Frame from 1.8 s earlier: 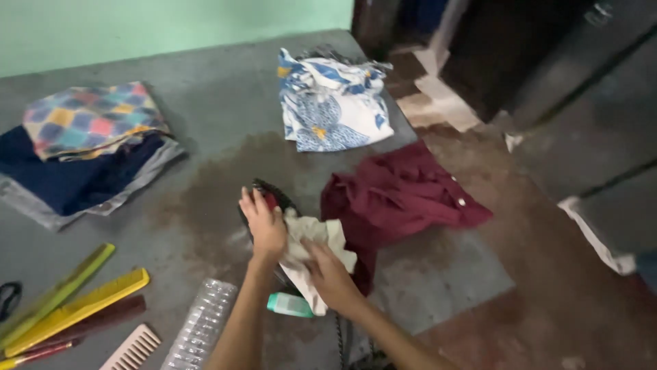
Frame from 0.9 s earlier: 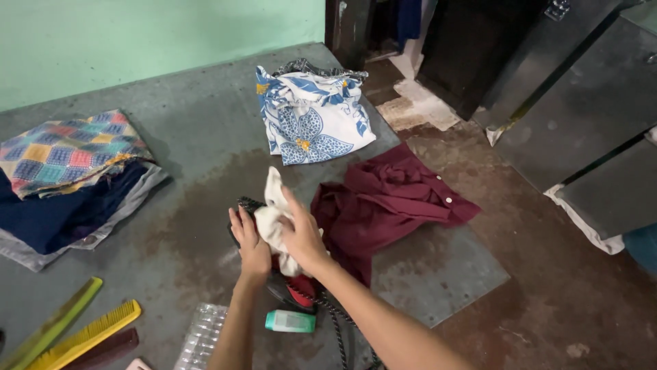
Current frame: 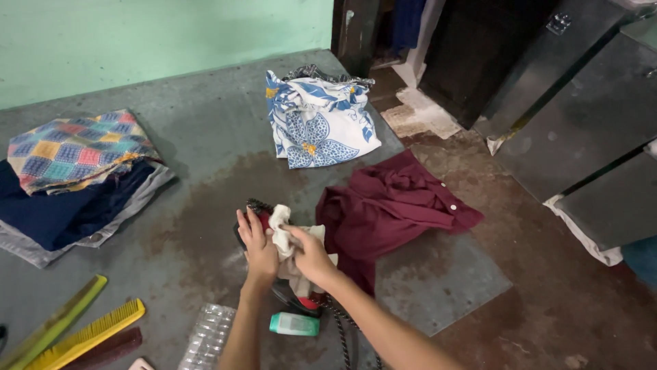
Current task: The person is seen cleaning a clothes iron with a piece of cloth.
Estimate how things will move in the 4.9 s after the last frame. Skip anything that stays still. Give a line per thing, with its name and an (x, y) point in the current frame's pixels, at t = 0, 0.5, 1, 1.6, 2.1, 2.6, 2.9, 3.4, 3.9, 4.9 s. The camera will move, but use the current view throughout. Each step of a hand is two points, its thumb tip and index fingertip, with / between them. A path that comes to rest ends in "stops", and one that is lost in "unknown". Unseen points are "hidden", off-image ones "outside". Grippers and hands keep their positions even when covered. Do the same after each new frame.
red and black clothes iron with cord: (284, 259) (276, 253) (276, 254) (281, 248) (301, 235) (338, 198) (374, 180) (382, 179) (380, 185) (361, 211)
off-white cleaning cloth: (296, 247) (304, 263) (305, 266) (304, 256) (300, 229) (307, 233) (303, 222) (330, 236) (335, 235) (347, 247)
left hand: (270, 231)/(249, 207) (271, 228)/(250, 206) (271, 226)/(249, 205) (273, 226)/(247, 205) (270, 253)/(272, 243) (261, 262)/(279, 241) (286, 255)/(286, 241) (293, 256)/(292, 247) (303, 244)/(281, 250) (298, 257)/(290, 254)
right hand: (292, 249)/(282, 224) (312, 262)/(298, 247) (309, 278)/(302, 262) (302, 261)/(293, 232) (299, 224)/(294, 198) (314, 255)/(294, 236) (314, 223)/(294, 203) (338, 270)/(318, 247) (329, 267)/(310, 237) (355, 280)/(329, 252)

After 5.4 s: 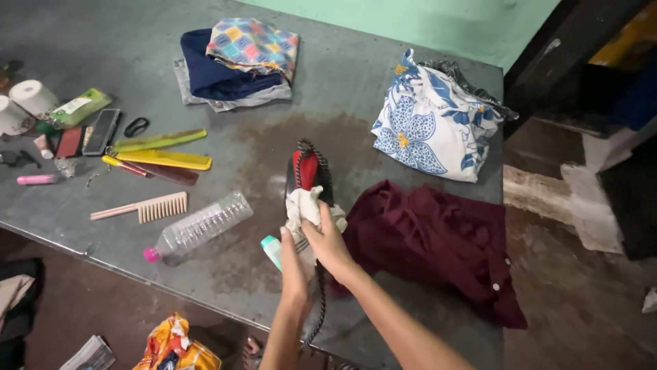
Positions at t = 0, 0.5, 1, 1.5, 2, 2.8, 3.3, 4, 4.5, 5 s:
red and black clothes iron with cord: (307, 200) (331, 215) (352, 222) stops
off-white cleaning cloth: (308, 218) (307, 226) (294, 256) (288, 245) (307, 189) (323, 191) (292, 220) (294, 244) (298, 235) (296, 230)
left hand: (283, 231)/(308, 221) (286, 223)/(309, 213) (246, 208)/(276, 204) (263, 197)/(273, 193) (279, 218)/(286, 211) (255, 202)/(262, 206) (258, 172)/(270, 167) (225, 180)/(235, 177) (226, 181)/(233, 175) (238, 191)/(247, 184)
right hand: (303, 221)/(307, 201) (311, 226)/(315, 200) (299, 268)/(297, 233) (286, 254)/(290, 220) (315, 187)/(324, 159) (344, 177)/(341, 165) (296, 236)/(294, 204) (303, 239)/(302, 215) (305, 223)/(303, 204) (307, 218)/(305, 199)

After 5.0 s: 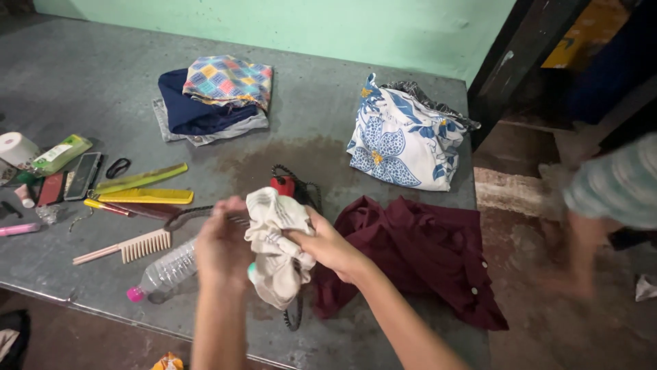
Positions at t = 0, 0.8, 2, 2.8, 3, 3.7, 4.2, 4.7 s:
off-white cleaning cloth: (276, 245) (262, 241) (276, 231) (279, 208) (288, 210) (307, 205) (306, 238) (289, 187)
left hand: (216, 212)/(224, 205) (199, 220)/(201, 211) (231, 187)/(244, 182) (208, 164)/(215, 160) (213, 178)/(220, 171) (326, 237)/(337, 242) (251, 194)/(284, 202) (285, 197)/(302, 185)
right hand: (286, 232)/(284, 213) (276, 245)/(275, 213) (287, 222)/(271, 202) (296, 205)/(292, 172) (303, 207)/(302, 180) (331, 189)/(318, 185) (301, 224)/(289, 220) (296, 204)/(288, 190)

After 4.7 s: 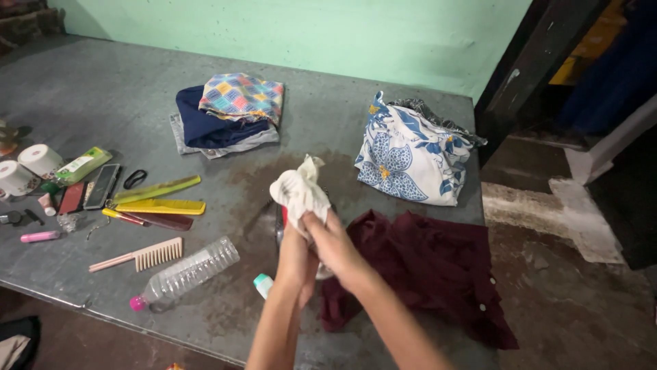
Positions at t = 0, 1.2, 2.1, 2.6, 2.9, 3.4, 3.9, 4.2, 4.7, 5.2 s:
red and black clothes iron with cord: (284, 228) (284, 228) (284, 228) (284, 228) (295, 226) (296, 228) (294, 240) (299, 238) (328, 215) (304, 183)
off-white cleaning cloth: (302, 197) (313, 239) (320, 255) (333, 247) (332, 255) (297, 223) (333, 235) (324, 235) (316, 195) (340, 199)
left hand: (298, 207)/(315, 195) (270, 225)/(282, 218) (284, 236)/(288, 232) (323, 264)/(327, 258) (296, 231)/(313, 235) (285, 225)/(303, 219) (292, 236)/(289, 225) (284, 215)/(300, 219) (283, 195)/(312, 183) (264, 187)/(292, 181)
right hand: (308, 213)/(301, 200) (319, 231)/(309, 218) (329, 248)/(316, 241) (326, 227)/(323, 215) (321, 245)/(319, 228) (292, 236)/(288, 212) (344, 220)/(336, 213) (333, 225)/(340, 194) (313, 185)/(308, 161) (358, 195)/(344, 173)

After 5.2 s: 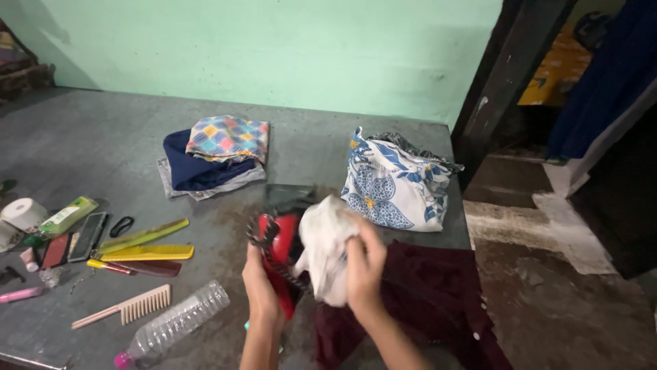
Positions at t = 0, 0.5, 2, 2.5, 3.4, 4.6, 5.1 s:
red and black clothes iron with cord: (284, 247) (294, 261) (282, 284) (264, 264) (277, 260) (298, 277) (291, 280)
off-white cleaning cloth: (326, 247) (320, 220) (303, 227) (304, 243) (327, 276) (306, 234) (297, 246)
left hand: (249, 239)/(278, 230) (265, 252)/(274, 254) (220, 257)/(252, 251) (201, 251)/(233, 239) (274, 242)/(269, 242) (271, 268)/(260, 291) (268, 271)/(250, 247)
right hand: (344, 241)/(329, 221) (327, 198)/(314, 189) (294, 234)/(298, 204) (299, 268)/(314, 219) (329, 270)/(319, 257) (322, 247)/(302, 226) (311, 268)/(286, 240)

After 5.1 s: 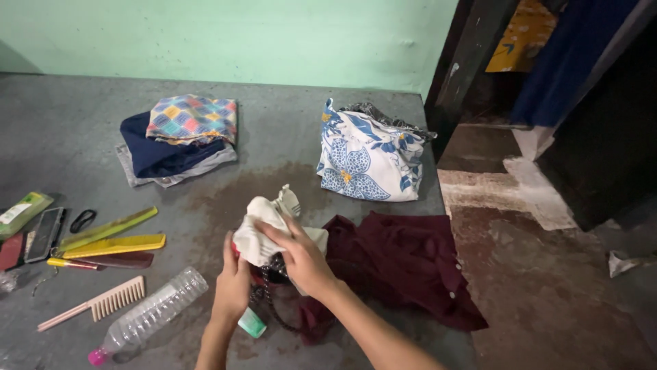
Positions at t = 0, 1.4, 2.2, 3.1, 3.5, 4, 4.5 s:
red and black clothes iron with cord: (267, 263) (252, 274) (262, 253) (273, 244) (269, 256) (267, 258) (272, 263)
off-white cleaning cloth: (269, 228) (283, 217) (316, 241) (342, 314) stops
left hand: (243, 256)/(221, 233) (240, 271)/(217, 243) (242, 255)/(222, 256) (281, 237)/(257, 238) (289, 246)/(262, 241) (266, 256)/(259, 235) (257, 241)/(254, 238)
right hand: (286, 249)/(257, 223) (255, 229)/(253, 218) (321, 237)/(325, 217) (298, 205)/(313, 190) (277, 198)/(282, 177) (280, 201)/(292, 183) (287, 244)/(298, 233)

